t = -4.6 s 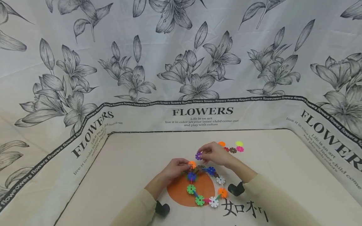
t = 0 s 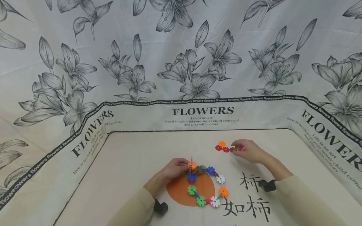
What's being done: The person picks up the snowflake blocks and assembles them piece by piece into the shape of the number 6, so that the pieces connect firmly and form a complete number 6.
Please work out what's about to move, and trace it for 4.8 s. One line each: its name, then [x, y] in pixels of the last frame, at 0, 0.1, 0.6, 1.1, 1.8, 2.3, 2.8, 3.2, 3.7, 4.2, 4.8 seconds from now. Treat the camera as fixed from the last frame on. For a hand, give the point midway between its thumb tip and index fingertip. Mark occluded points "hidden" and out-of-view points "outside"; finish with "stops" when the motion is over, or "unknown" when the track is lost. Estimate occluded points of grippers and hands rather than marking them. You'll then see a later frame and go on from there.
pink snowflake block: [242, 149] [242, 149] [239, 148] [239, 148] [235, 146] [215, 146] [195, 151] [193, 153] [192, 155] [192, 156] [193, 157]
left hand: [196, 166] [196, 166] [196, 165] [196, 166] [196, 166] [196, 166] [196, 165] [197, 165] [196, 165] [197, 165] [197, 157]
right hand: [237, 149] [239, 148] [246, 146] [246, 148] [242, 147] [222, 147] [202, 148] [199, 151] [199, 153] stops

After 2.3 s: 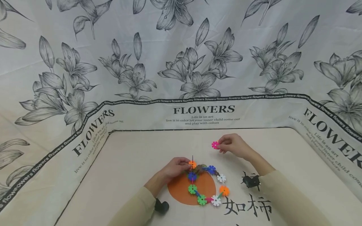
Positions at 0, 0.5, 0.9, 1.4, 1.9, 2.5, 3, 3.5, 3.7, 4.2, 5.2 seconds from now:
pink snowflake block: [215, 145] [195, 150] [193, 152] [192, 154] [192, 155] [194, 156] stops
brown snowflake block: [234, 149] [234, 149] [234, 149] [234, 149] [234, 149] [234, 149] [233, 149] [233, 149] [232, 149] [231, 150] [211, 149]
left hand: [197, 165] [197, 164] [197, 164] [197, 164] [198, 164] [198, 156] stops
right hand: [223, 146] [203, 147] [200, 150] [199, 152] [199, 153] [201, 154] [224, 143] [239, 149] [238, 150] [238, 149] [217, 149]

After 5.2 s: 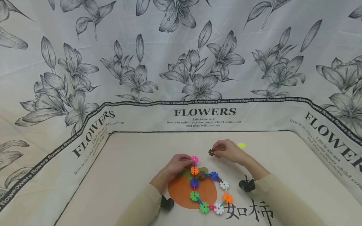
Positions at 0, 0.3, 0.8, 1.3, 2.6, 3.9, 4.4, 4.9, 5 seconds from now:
brown snowflake block: [212, 152] [205, 152] [200, 154] [198, 156] stops
red snowflake block: hidden hidden hidden hidden hidden [227, 153] [220, 154] [210, 154] [208, 154]
right hand: [219, 152] [213, 152] [207, 154] [204, 155] [212, 153] [233, 153] [227, 153] [217, 152] [215, 152]

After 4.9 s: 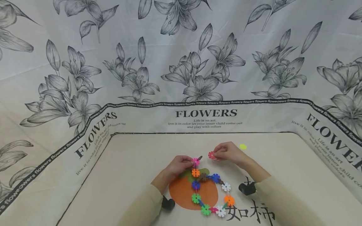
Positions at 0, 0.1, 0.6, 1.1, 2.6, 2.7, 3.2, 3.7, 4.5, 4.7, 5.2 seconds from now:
red snowflake block: [212, 155] [210, 155] [205, 154] [205, 154] [205, 157] [205, 159] stops
orange snowflake block: [225, 146] [225, 146] [225, 146] [225, 146] [225, 146] [225, 146] [225, 146] [225, 146] [227, 147] [228, 149] [219, 156]
right hand: [219, 153] [217, 153] [213, 153] [213, 152] [212, 156] [212, 157] [217, 155] [232, 145] [235, 148] [235, 150] [227, 159]

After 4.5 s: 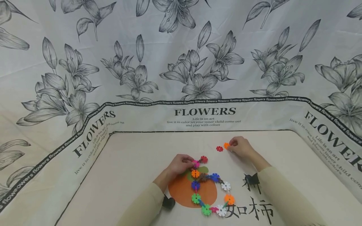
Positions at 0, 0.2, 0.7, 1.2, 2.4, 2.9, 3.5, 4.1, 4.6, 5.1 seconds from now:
orange snowflake block: [226, 146] [227, 147] [218, 155] [212, 160] [209, 160] stops
right hand: [234, 146] [233, 149] [226, 157] [219, 162] [215, 160] [215, 161] [214, 161] [214, 160] [224, 149] [225, 149]

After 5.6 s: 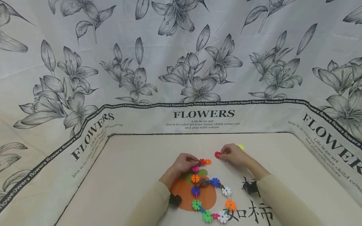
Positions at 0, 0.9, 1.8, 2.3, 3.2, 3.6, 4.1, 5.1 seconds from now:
multicolored snowflake block assembly: [210, 193] [210, 192] [210, 192] [209, 200] [209, 201] [209, 201] [205, 192] [203, 190]
pink snowflake block: [196, 169] [196, 169] [195, 169] [188, 182] [185, 186] [189, 185] [190, 178] [192, 167]
red snowflake block: [203, 162] [202, 162] [202, 161] [197, 166] [189, 174] [194, 172] [202, 164] [200, 160]
orange snowflake block: [208, 162] [207, 162] [207, 161] [198, 169] [191, 171] [200, 171] [207, 165] [205, 158]
red snowflake block: [218, 154] [215, 162] [213, 162] [202, 167] [195, 168] [205, 171] [213, 167] [210, 158]
left hand: [204, 161] [204, 162] [204, 162] [205, 164] [188, 174] [197, 177] [202, 165] [197, 162]
right hand: [225, 156] [222, 161] [220, 161] [210, 164] [215, 175] [223, 195] [219, 185] [209, 157]

